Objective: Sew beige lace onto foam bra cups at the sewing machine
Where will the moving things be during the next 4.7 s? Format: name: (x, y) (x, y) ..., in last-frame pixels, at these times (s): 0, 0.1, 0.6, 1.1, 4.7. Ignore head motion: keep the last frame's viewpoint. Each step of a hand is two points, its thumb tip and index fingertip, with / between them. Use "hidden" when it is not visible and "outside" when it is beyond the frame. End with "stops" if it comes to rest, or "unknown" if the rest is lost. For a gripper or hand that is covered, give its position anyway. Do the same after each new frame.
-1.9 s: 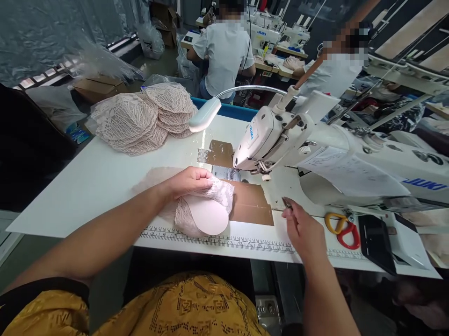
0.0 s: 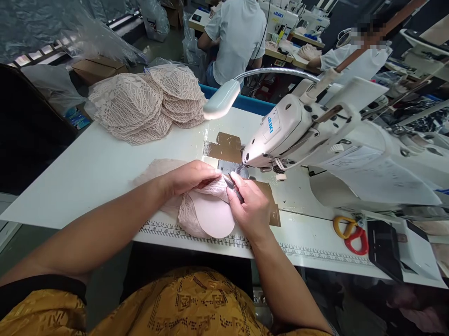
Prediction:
left hand: (225, 175)/(214, 185) (224, 169)/(215, 183) (225, 191)/(225, 194) (224, 187)/(221, 191) unknown
right hand: (231, 188)/(229, 172) (231, 188)/(230, 172) (231, 188)/(230, 173) (230, 191)/(228, 176) (225, 189)/(222, 184)

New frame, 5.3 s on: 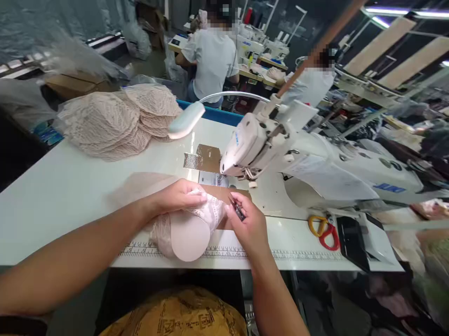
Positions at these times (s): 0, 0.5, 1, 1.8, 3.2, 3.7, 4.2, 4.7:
small black thread snips: (238, 209) (218, 205) (219, 206) (219, 207) (225, 211) (236, 229) (201, 232) (219, 203)
left hand: (210, 198)/(203, 204) (209, 198)/(211, 204) (209, 199)/(211, 205) (210, 199)/(211, 205) (208, 206)/(208, 211) (210, 205)/(206, 208) (202, 184)/(194, 185) (199, 178)/(193, 179)
right hand: (227, 207)/(227, 193) (215, 210)/(216, 193) (216, 209)/(218, 194) (216, 209)/(215, 193) (216, 207)/(214, 207) (211, 230)/(206, 227) (201, 232)/(193, 230) (210, 209)/(206, 194)

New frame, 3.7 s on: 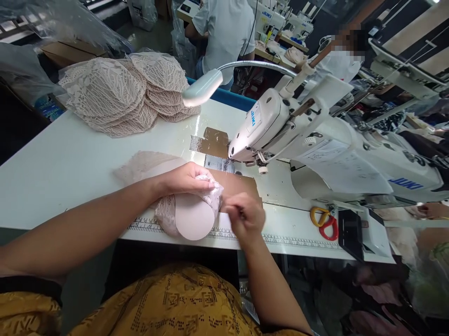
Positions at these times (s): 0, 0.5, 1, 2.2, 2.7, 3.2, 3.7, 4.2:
foam bra cup with beige lace: (192, 212) (189, 204) (188, 205) (194, 190) (190, 183) (201, 182) (198, 171) (199, 170)
small black thread snips: (240, 212) (204, 214) (225, 186) (263, 191) (261, 198) (271, 196) stops
left hand: (217, 186)/(212, 190) (210, 165)/(201, 166) (207, 158)/(201, 160) (201, 219)/(206, 222) (200, 206)/(205, 200) (208, 191)/(213, 194) (221, 186)/(212, 182) (220, 185)/(224, 174)
right hand: (217, 210)/(212, 208) (205, 213)/(197, 211) (216, 191)/(213, 176) (261, 192)/(260, 181) (258, 196)/(254, 185) (231, 195)/(223, 194) (231, 187)/(221, 181) (234, 186)/(223, 178)

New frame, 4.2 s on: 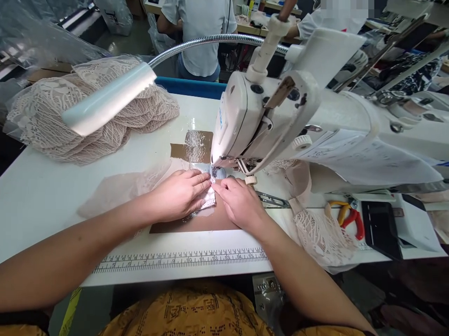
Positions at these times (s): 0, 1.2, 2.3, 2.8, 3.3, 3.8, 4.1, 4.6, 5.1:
foam bra cup with beige lace: (181, 185) (184, 183) (178, 185) (182, 185) (181, 184) (179, 181) (179, 179) (179, 178) (180, 174)
left hand: (206, 200)/(212, 184) (194, 197)/(188, 204) (206, 192)/(204, 194) (208, 187)/(205, 190) (210, 190)/(211, 188) (214, 196)/(216, 183) (213, 195)/(214, 184) (211, 199)/(213, 188) (211, 197)/(215, 182)
right hand: (225, 195)/(212, 188) (227, 192)/(218, 189) (216, 207)/(211, 207) (226, 191)/(214, 184) (224, 196)/(211, 193) (224, 196)/(211, 193) (224, 195)/(213, 190) (225, 208)/(212, 203) (224, 205)/(213, 201)

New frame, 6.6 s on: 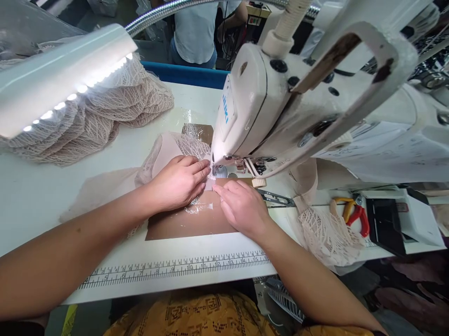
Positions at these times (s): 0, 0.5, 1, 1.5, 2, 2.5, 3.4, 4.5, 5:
foam bra cup with beige lace: (178, 162) (171, 160) (154, 194) (176, 220) (159, 257) (163, 256) (165, 261) (198, 255) (188, 278)
small black thread snips: (276, 199) (276, 199) (270, 198) (264, 198) (234, 207) (210, 209) (201, 212) (218, 205) (212, 222)
left hand: (205, 183)/(212, 172) (203, 180)/(206, 162) (176, 199)/(184, 205) (186, 191)/(191, 163) (193, 215)/(178, 208) (189, 217)/(186, 206) (197, 219)/(189, 222) (170, 224)/(166, 214) (169, 241)/(181, 210)
right hand: (224, 195)/(213, 186) (224, 194)/(212, 183) (257, 207)/(244, 191) (273, 201)/(263, 186) (215, 213)/(213, 198) (196, 208)/(190, 208) (195, 213)/(193, 206) (204, 204)/(209, 211) (201, 225)/(208, 225)

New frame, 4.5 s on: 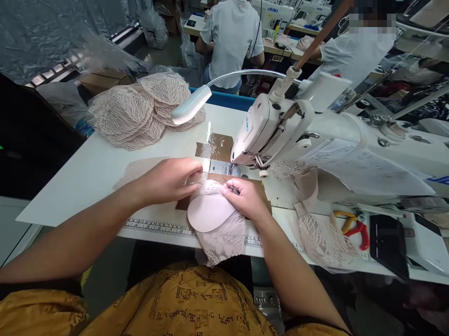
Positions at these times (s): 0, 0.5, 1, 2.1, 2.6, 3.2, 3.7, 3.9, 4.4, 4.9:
foam bra cup with beige lace: (216, 217) (211, 222) (202, 218) (201, 223) (229, 230) stops
foam bra cup with beige lace: (149, 172) (149, 172) (149, 172) hidden (187, 188) (189, 199) (192, 214) (190, 214) (191, 215) (194, 216)
small black thread snips: (234, 189) (230, 193) (228, 188) (216, 206) (242, 207) (225, 181) (226, 183) (229, 176) (221, 185) (227, 185)
left hand: (201, 191)/(199, 186) (201, 201)/(206, 189) (216, 189)/(213, 193) unknown
right hand: (223, 188)/(225, 195) (221, 196)/(225, 200) (228, 188)/(219, 183) (215, 203)/(205, 197) (242, 209)/(236, 212) (217, 183)/(220, 189) (216, 187)/(214, 182) (228, 179)/(221, 175) (217, 190)/(214, 185) (215, 188)/(216, 187)

